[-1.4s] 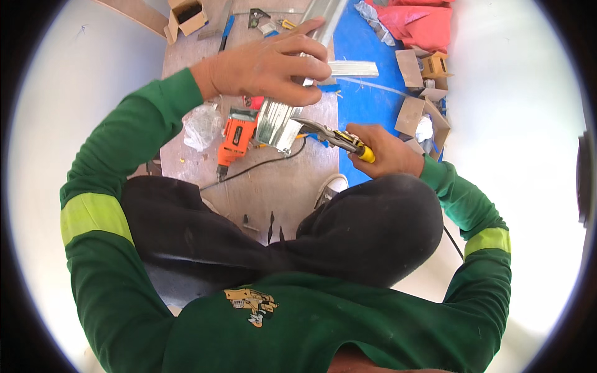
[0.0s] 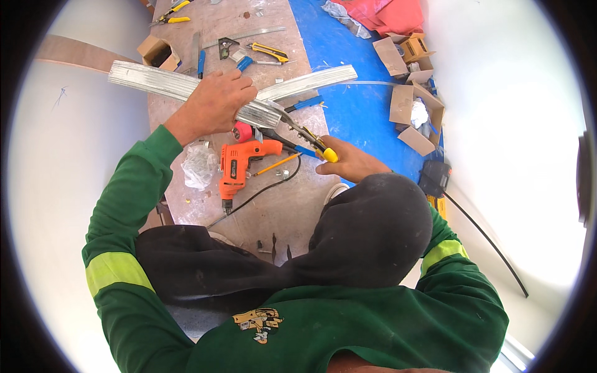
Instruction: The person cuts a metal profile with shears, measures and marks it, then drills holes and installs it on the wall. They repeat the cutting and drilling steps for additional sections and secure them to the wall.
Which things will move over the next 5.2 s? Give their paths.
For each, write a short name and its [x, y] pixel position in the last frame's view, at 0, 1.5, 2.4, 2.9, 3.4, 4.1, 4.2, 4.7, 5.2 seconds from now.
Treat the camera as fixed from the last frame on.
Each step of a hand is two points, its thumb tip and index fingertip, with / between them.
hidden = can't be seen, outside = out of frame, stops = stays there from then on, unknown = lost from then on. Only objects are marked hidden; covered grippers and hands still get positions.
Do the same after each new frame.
short silver metal profile: [194, 91] [208, 99] [207, 109] [199, 118] [196, 121] [185, 127] [187, 129] [199, 125] [228, 144]
yellow-handled tin snips: [317, 143] [320, 161] [295, 108] [276, 116] [272, 118] [282, 93] [272, 107] [300, 79] [328, 82]
left hand: [236, 106]/[242, 100] [246, 121]/[252, 114] [270, 139]/[273, 131] [266, 139]/[270, 128] [259, 140]/[267, 126] [258, 127]/[266, 114] [259, 124]/[270, 109] [257, 128]/[264, 111] [283, 112]/[265, 89]
right hand: [319, 169]/[320, 151] [322, 184]/[324, 174] [298, 134]/[306, 115] [293, 136]/[296, 120] [293, 135]/[289, 115] [293, 124]/[296, 104] [287, 129]/[294, 108] [295, 111]/[300, 100] [306, 94]/[312, 97]

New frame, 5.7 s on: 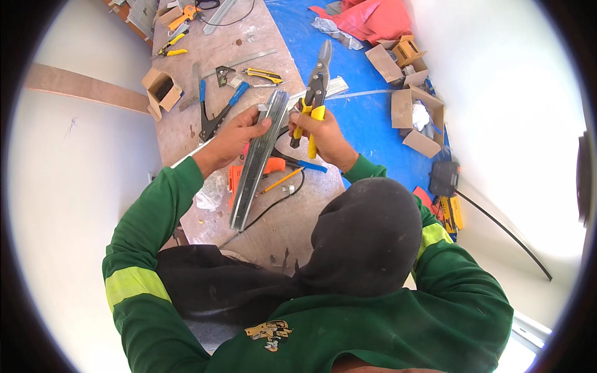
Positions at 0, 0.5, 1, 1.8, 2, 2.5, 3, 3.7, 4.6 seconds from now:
short silver metal profile: [259, 159] [252, 161] [256, 167] [275, 181] [276, 180] [256, 152] [243, 144] [243, 148] [247, 149]
yellow-handled tin snips: [313, 101] [291, 116] [294, 108] [349, 119] [346, 141] [350, 165] [323, 163] stops
left hand: [271, 122]/[276, 120] [247, 108]/[247, 123] [242, 135]/[251, 125] [296, 187]/[293, 150] [302, 166]/[289, 135] [309, 143]/[289, 134] [302, 132]/[279, 129] [298, 145]/[278, 127] [293, 146]/[282, 127]
right hand: [293, 115]/[294, 110] [285, 124]/[286, 108] [290, 127]/[294, 112] [335, 137]/[349, 135] [339, 158]/[348, 154] [354, 192]/[348, 180] [324, 191]/[322, 178] [321, 189]/[320, 177] [316, 179]/[322, 172]

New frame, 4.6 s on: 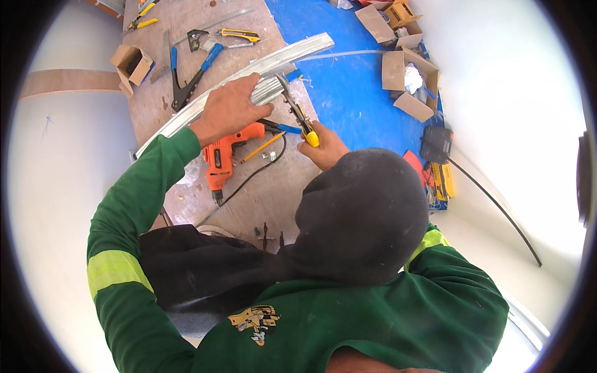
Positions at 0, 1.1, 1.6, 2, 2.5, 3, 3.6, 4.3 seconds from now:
short silver metal profile: [219, 117] [231, 104] [197, 105] [204, 111] [203, 107] [206, 109] [179, 111] [185, 87]
yellow-handled tin snips: [304, 125] [287, 95] [305, 76] [289, 110] [291, 108] [294, 112] [302, 139] [307, 145]
left hand: [271, 110]/[258, 89] [199, 73]/[174, 39] [230, 103]/[222, 72] [240, 68]/[232, 65] [255, 72]/[233, 82] [263, 76]/[238, 74] [239, 120]/[235, 92] [220, 115]/[239, 97]
right hand: [298, 145]/[305, 137] [279, 126]/[271, 115] [287, 102]/[285, 93] [283, 135]/[286, 111] [282, 132]/[288, 99] [291, 133]/[297, 120] [310, 165]/[307, 151] [320, 169]/[318, 157]

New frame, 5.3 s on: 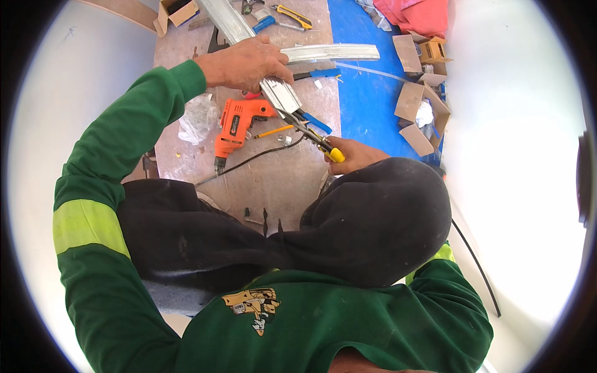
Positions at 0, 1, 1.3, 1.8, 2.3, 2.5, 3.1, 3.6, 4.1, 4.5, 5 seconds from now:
short silver metal profile: [247, 45] [277, 40] [299, 40] [278, 41] [300, 42] [312, 46] [311, 48] [306, 51] [301, 43] outside outside
yellow-handled tin snips: [323, 144] [337, 91] [348, 82] [326, 141] [319, 140] [318, 141] [317, 142] [315, 142] [315, 144] [314, 115] [308, 104]
left hand: [265, 91]/[284, 84] [288, 80]/[308, 84] [297, 44]/[286, 9] [305, 28]/[294, 40] [329, 45]/[315, 38] [337, 55]/[321, 46] [335, 54]/[323, 48] [332, 54]/[320, 48] [321, 56]/[298, 21] outside outside
right hand: [331, 170]/[331, 158] [320, 118]/[321, 102] [320, 100]/[319, 85] [326, 167]/[315, 136] [324, 166]/[311, 126] [322, 166]/[309, 127] [320, 165]/[309, 128] [321, 162]/[311, 131] [325, 163]/[320, 143] [307, 142]/[308, 125] [298, 131]/[300, 117]

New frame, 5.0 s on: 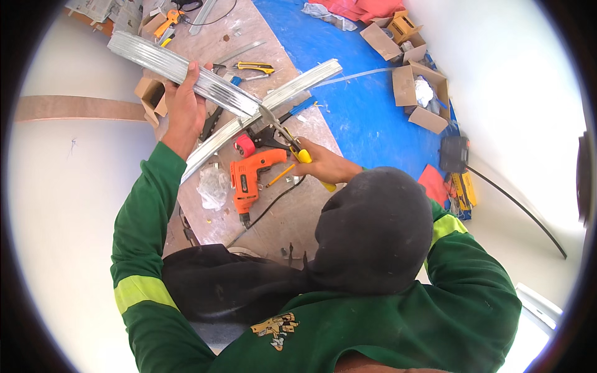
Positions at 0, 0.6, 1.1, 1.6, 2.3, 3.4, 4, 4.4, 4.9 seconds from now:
short silver metal profile: [185, 73] [189, 75] [193, 73] [202, 81] [234, 80] [222, 82] [209, 89] [223, 100] [234, 110]
yellow-handled tin snips: [293, 144] [291, 142] [292, 145] [302, 154] [288, 99] [301, 109] [288, 117] [268, 144] [254, 169]
left hand: [193, 64]/[187, 62] [198, 66]/[192, 67] [202, 66]/[197, 65] [199, 65]/[202, 65] [254, 88]/[240, 81] [239, 86]/[232, 79] [198, 73]/[214, 80] [225, 75]/[221, 76] [237, 92]/[234, 97]
right hand: [292, 171]/[292, 157] [290, 168]/[291, 155] [296, 167]/[296, 153] [298, 173]/[293, 160] [279, 122]/[289, 109] [288, 126]/[290, 112] [277, 140]/[284, 120] [267, 160]/[257, 125] [268, 177]/[246, 152]

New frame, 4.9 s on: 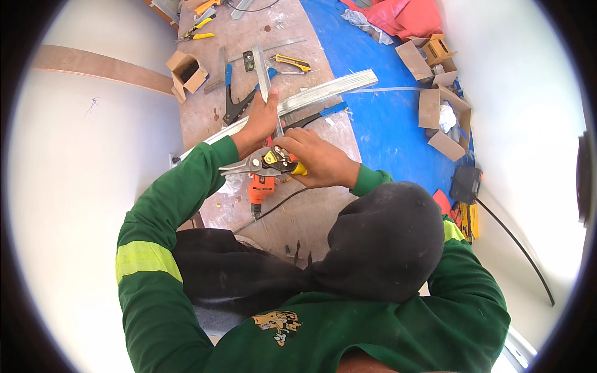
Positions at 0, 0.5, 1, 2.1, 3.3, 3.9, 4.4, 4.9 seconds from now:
short silver metal profile: [269, 101] [256, 83] [272, 119] [224, 114] [230, 146] [224, 142] [210, 129] [210, 129]
yellow-handled tin snips: [279, 162] [321, 120] [299, 162] [313, 198] stops
left hand: [274, 84]/[268, 88] [270, 76]/[254, 72] [287, 102]/[273, 107] [230, 106]/[235, 104] [225, 162]/[227, 143] [217, 155]/[221, 140] [203, 203]/[194, 188] [213, 203]/[201, 185]
right hand: [291, 173]/[275, 145] [306, 136]/[315, 120] [298, 173]/[289, 150] [319, 215]/[315, 183] [315, 158]/[318, 139] [380, 270]/[382, 271] [377, 276]/[374, 278] [372, 273]/[374, 272]

